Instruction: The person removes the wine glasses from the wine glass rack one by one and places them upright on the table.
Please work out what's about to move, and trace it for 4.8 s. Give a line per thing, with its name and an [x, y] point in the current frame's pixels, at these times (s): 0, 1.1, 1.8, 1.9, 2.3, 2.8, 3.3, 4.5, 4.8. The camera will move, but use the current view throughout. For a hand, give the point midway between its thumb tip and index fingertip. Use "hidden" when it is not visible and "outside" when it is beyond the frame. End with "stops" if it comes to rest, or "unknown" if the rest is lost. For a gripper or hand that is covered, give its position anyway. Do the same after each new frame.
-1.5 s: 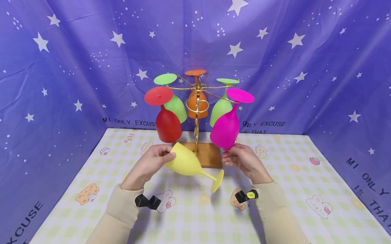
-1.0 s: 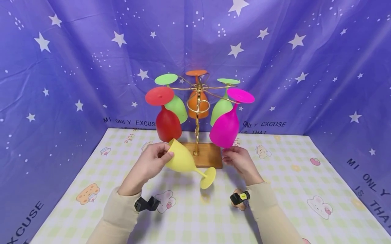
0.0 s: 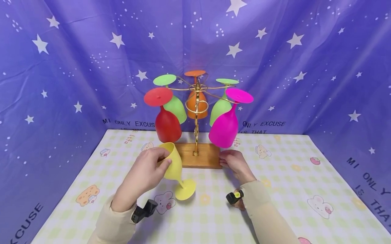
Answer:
yellow plastic wine glass: [175, 168] [154, 165] [141, 151] [138, 146] [133, 137] [128, 130] [125, 129] [122, 131] [120, 130]
left hand: [171, 164] [156, 158] [141, 145] [139, 141] [136, 132] [134, 124] [131, 123] [130, 122] [134, 123]

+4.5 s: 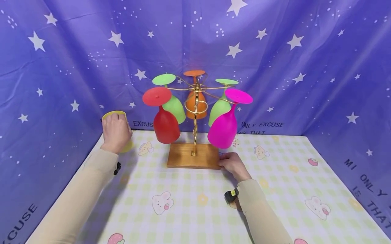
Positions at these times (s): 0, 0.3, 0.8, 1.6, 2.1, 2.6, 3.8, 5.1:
left hand: [128, 122] [133, 123] [149, 134] [164, 147] [167, 149] [169, 153] [176, 162] [175, 163]
right hand: [225, 163] [225, 163] [225, 164] [225, 164] [225, 163] [225, 163] [225, 163] [236, 152]

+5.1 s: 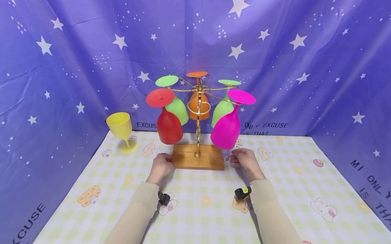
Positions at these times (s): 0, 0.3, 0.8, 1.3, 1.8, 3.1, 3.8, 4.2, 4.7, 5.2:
right hand: [239, 153] [246, 146] [253, 139] [255, 133] [258, 119] [259, 87] [250, 95] [250, 93] [249, 91] [248, 88]

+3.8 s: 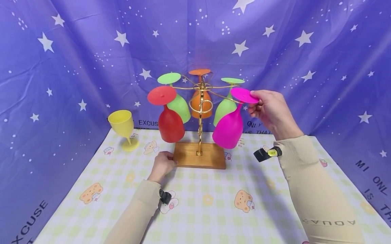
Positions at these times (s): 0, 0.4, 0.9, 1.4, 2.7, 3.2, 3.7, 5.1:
magenta plastic wine glass: [231, 124] [231, 124] [233, 125] [234, 122] [225, 115] [225, 111] [226, 113] [236, 124]
right hand: [253, 93] [253, 92] [252, 90] [251, 87] [243, 81] [245, 77] [249, 78] [266, 94]

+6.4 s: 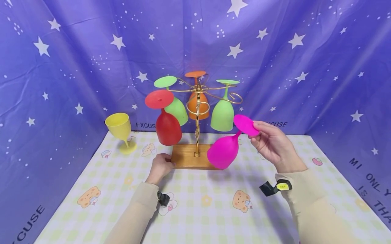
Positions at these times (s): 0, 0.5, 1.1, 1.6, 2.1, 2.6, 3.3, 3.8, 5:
magenta plastic wine glass: [227, 148] [218, 156] [208, 158] [206, 158] [204, 156] [203, 155] [199, 154] [198, 156] [198, 165]
left hand: [177, 163] [177, 163] [178, 163] [182, 158] [190, 157] [190, 155] [188, 151] [186, 151] [189, 157]
right hand: [259, 124] [247, 133] [239, 137] [236, 138] [237, 141] [236, 142] [233, 144] [240, 143] [237, 150]

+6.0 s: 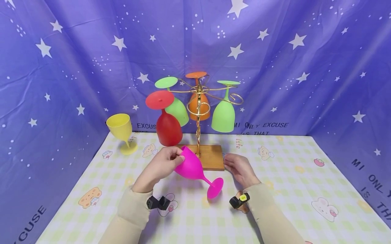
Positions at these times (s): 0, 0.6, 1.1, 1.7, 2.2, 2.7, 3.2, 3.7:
magenta plastic wine glass: [194, 168] [189, 170] [182, 173] [166, 171] [156, 165] [148, 155] [146, 146] [143, 138]
left hand: [188, 160] [188, 162] [180, 165] [166, 163] [156, 156] [147, 146] [144, 138] [143, 131]

